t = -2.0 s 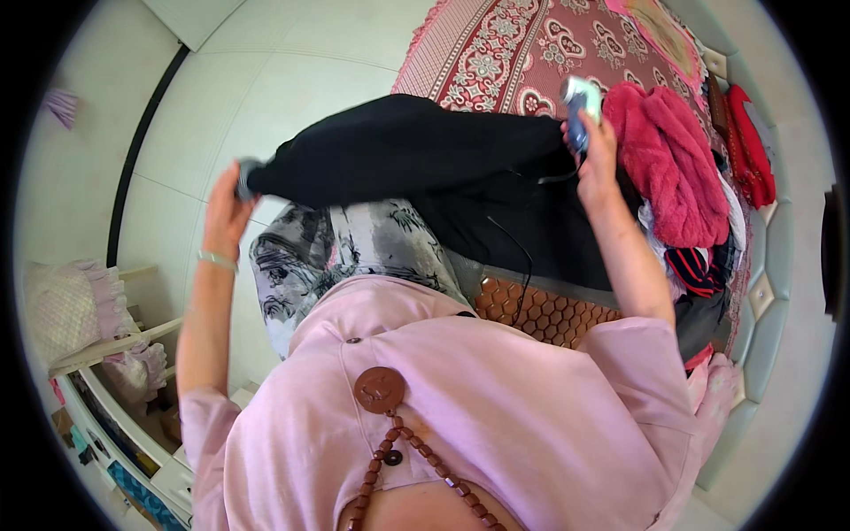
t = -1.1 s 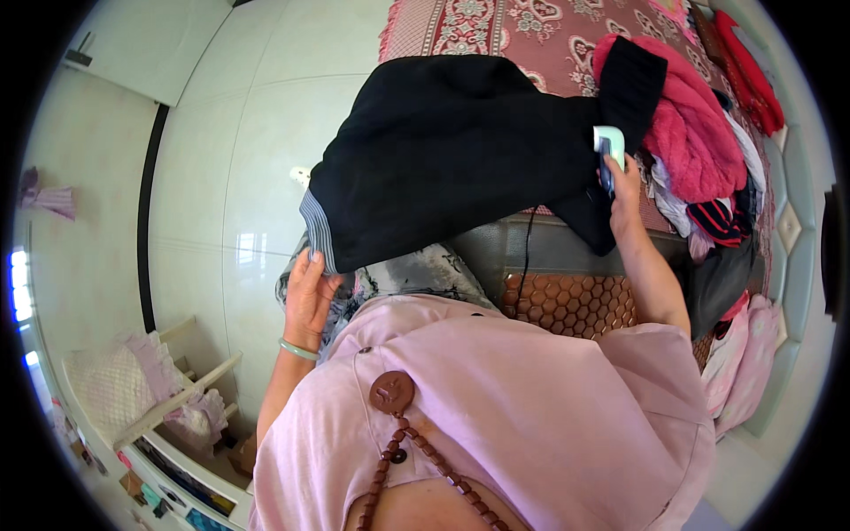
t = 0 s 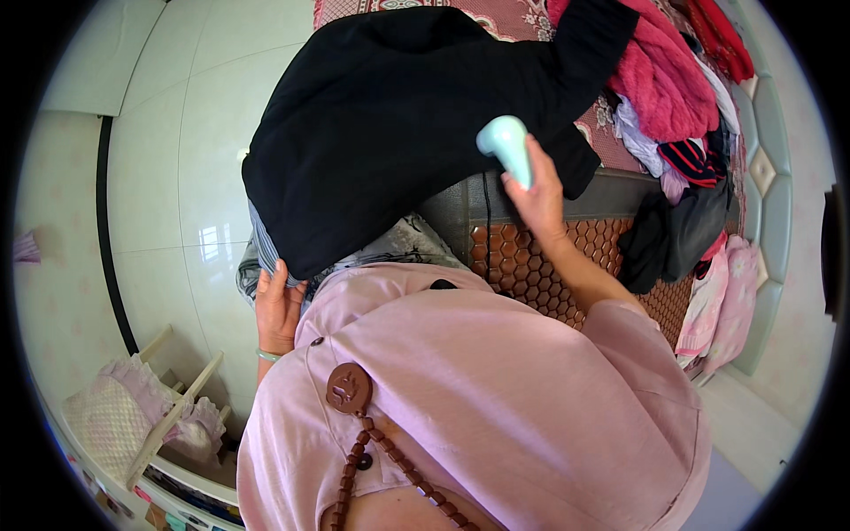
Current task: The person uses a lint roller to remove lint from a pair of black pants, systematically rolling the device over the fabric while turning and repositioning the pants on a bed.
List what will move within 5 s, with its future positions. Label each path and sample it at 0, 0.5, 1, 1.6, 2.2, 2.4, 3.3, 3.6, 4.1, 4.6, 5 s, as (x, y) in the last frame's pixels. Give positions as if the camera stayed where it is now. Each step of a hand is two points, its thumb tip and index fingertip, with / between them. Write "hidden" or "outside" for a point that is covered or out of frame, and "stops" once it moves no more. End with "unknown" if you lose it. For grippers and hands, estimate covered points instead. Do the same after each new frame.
black pants with striped waistband: (398, 117) (395, 118) (396, 120) (390, 114) (374, 140) (379, 140) (365, 144) (349, 168) (323, 162) (347, 143) (351, 131)
mint green electric lint remover: (509, 147) (504, 172) (510, 169) (521, 130) (485, 73) (505, 66) (400, 49) (320, 134) (445, 69) (451, 56) outside
left hand: (278, 261)/(279, 249) (276, 259)/(280, 247) (276, 258)/(279, 245) (279, 258)/(281, 244) (269, 297)/(268, 277) (276, 297)/(277, 277) (275, 287)/(275, 275) (277, 268)/(282, 255) (262, 265)/(276, 250) (265, 267)/(272, 251) (253, 259)/(262, 243)
right hand: (509, 176)/(529, 136) (509, 199)/(524, 158) (515, 196)/(529, 155) (517, 160)/(536, 120) (490, 100)/(500, 62) (498, 92)/(516, 55) (408, 72)/(414, 28) (353, 145)/(323, 99) (453, 95)/(455, 47) (467, 75)/(465, 46) (495, 10)/outside

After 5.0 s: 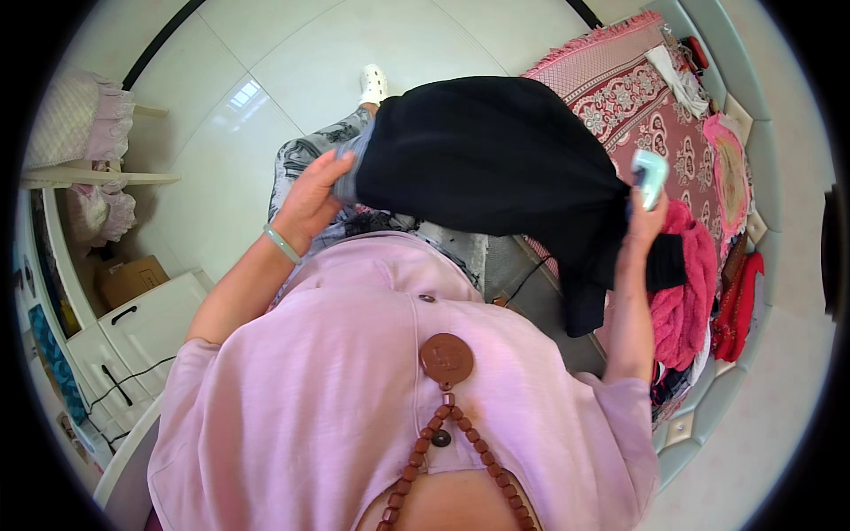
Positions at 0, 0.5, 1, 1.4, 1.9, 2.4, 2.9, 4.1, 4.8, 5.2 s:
black pants with striped waistband: (505, 159) (550, 169) (551, 161) (556, 164) (549, 162) (573, 155) (529, 148) (525, 139) (540, 150) (520, 162)
mint green electric lint remover: (648, 177) (662, 189) (508, 228) (500, 162) (500, 225) (540, 167) (539, 200) (482, 171) (470, 136) (456, 213)
left hand: (353, 152)/(369, 150) (457, 210)/(447, 214) (459, 213)/(445, 216) (457, 212)/(438, 215) (457, 214)/(440, 216) (493, 151)/(480, 159) (426, 210)/(409, 221) (433, 214)/(404, 216) (426, 210)/(405, 213) (424, 211)/(412, 212)
right hand: (637, 186)/(652, 183) (647, 204)/(668, 196) (501, 262)/(528, 214) (496, 199)/(518, 153) (497, 260)/(521, 212) (531, 190)/(560, 160) (521, 236)/(556, 197) (493, 213)/(492, 152) (482, 176)/(483, 119) (479, 256)/(466, 197)

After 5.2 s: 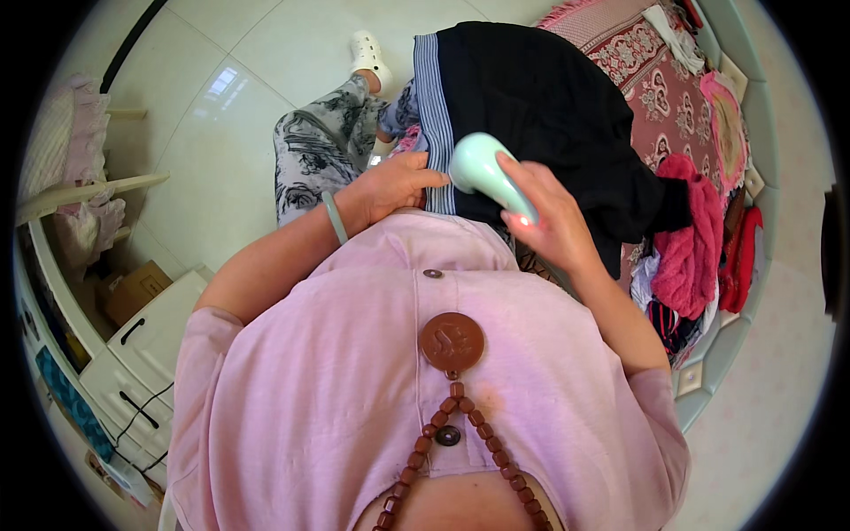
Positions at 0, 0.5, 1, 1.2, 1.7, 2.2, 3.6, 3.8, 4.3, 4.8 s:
black pants with striped waistband: (545, 119) (541, 126) (557, 124) (544, 126) (514, 130) (526, 128) (536, 127) (543, 125) (557, 154) (562, 149)
mint green electric lint remover: (489, 173) (502, 199) (521, 159) (460, 149) (579, 124) (557, 183) (621, 210) (653, 186) (628, 238) (732, 210)
left hand: (449, 173)/(436, 174) (444, 179)/(428, 175) (382, 148)/(405, 129) (356, 155)/(376, 137) (360, 160)/(377, 143) (384, 168)/(389, 120) (364, 123)/(374, 112) (381, 79)/(393, 66) (370, 87)/(382, 65) (431, 162)/(434, 92)
right hand: (512, 214)/(501, 156) (520, 240)/(511, 180) (523, 202)/(539, 145) (479, 193)/(479, 133) (568, 149)/(598, 120) (551, 220)/(571, 179) (618, 218)/(615, 213) (644, 189)/(643, 188) (626, 242)/(624, 237) (720, 205)/(722, 205)

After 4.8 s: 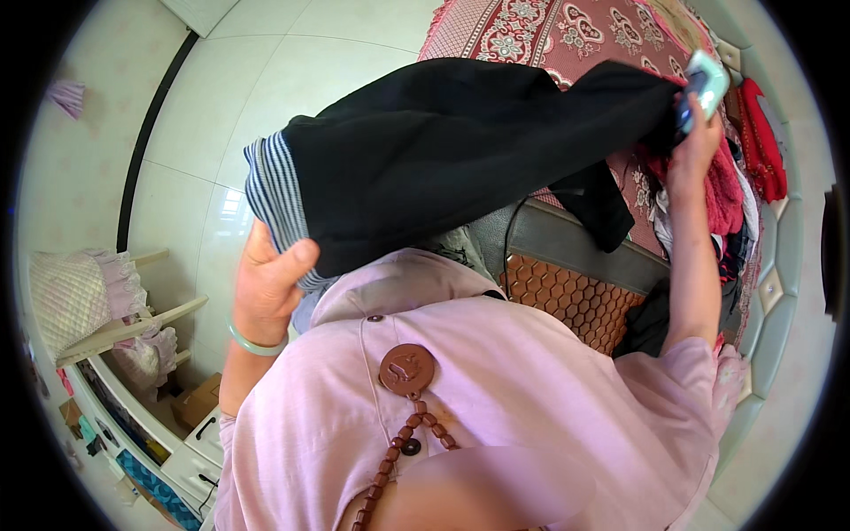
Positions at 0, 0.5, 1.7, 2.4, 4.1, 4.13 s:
black pants with striped waistband: (452, 146) (462, 132) (453, 132) (451, 130) (442, 139) (442, 139)
mint green electric lint remover: (701, 90) (564, 121) (499, 169) (454, 194) (484, 180) (481, 180)
left hand: (308, 230)/(303, 172) (369, 167)/(352, 148) (401, 239)/(408, 227) (395, 238)/(400, 218) (387, 234)/(396, 207) (387, 233)/(395, 207)
right hand: (685, 93)/(690, 92) (553, 149)/(579, 122) (510, 205)/(503, 154) (474, 235)/(468, 178) (496, 214)/(493, 161) (493, 214)/(491, 161)

